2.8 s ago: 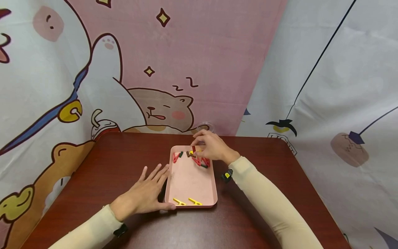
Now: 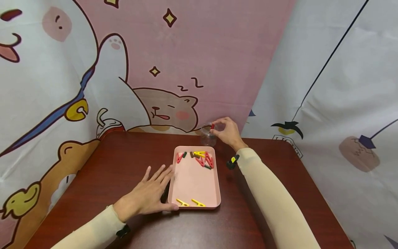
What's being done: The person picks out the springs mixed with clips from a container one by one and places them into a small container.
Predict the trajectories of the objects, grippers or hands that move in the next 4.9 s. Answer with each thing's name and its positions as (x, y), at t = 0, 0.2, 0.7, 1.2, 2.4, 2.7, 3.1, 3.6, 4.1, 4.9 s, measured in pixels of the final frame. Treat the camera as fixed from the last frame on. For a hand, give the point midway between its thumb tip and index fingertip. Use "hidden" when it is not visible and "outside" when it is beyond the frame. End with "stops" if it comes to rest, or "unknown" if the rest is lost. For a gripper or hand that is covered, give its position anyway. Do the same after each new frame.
red spring: (213, 127) (212, 126) (212, 127) (207, 142) (207, 142) (207, 142) hidden hidden hidden hidden
right hand: (216, 128) (216, 128) (216, 127) (215, 127) (217, 130) (217, 131) (214, 136) (206, 144) (197, 149) (192, 155)

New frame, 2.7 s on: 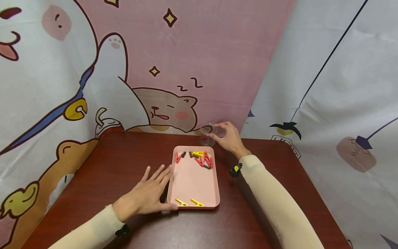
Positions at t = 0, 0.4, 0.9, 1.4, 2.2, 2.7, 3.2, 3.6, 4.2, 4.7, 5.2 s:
right hand: (216, 131) (214, 136) (205, 144) (196, 149) (191, 155) (190, 157) (188, 157) (187, 158) (188, 158) (188, 157) (188, 153)

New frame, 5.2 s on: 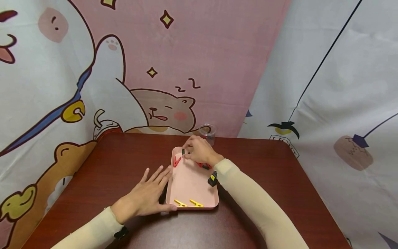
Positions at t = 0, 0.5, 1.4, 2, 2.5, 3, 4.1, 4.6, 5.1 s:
dark green spring: (183, 152) (186, 149) (197, 141) (204, 133) (209, 129) (209, 128) (209, 142) stops
right hand: (187, 153) (190, 150) (200, 143) (208, 136) (213, 131) stops

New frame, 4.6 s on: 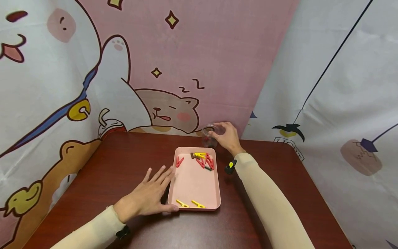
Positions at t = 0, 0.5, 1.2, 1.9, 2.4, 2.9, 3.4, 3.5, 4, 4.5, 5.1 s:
right hand: (216, 129) (216, 130) (214, 134) (209, 142) (204, 150) (198, 155) (197, 155) (196, 155) (197, 157) stops

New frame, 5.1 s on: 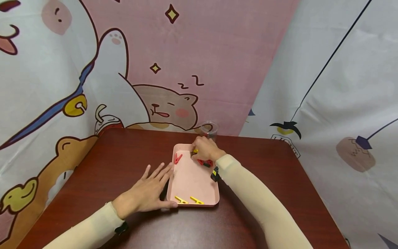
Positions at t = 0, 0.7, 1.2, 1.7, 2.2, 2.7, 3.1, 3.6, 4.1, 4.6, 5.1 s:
brown spring: (193, 154) (191, 154) (193, 152) (194, 152) (196, 151) (200, 149) (204, 144) (208, 139) (212, 133) (212, 130) (212, 126)
right hand: (195, 156) (195, 156) (196, 154) (198, 154) (200, 153) (205, 151) (208, 146) (212, 141) (217, 135) (217, 131) (216, 127)

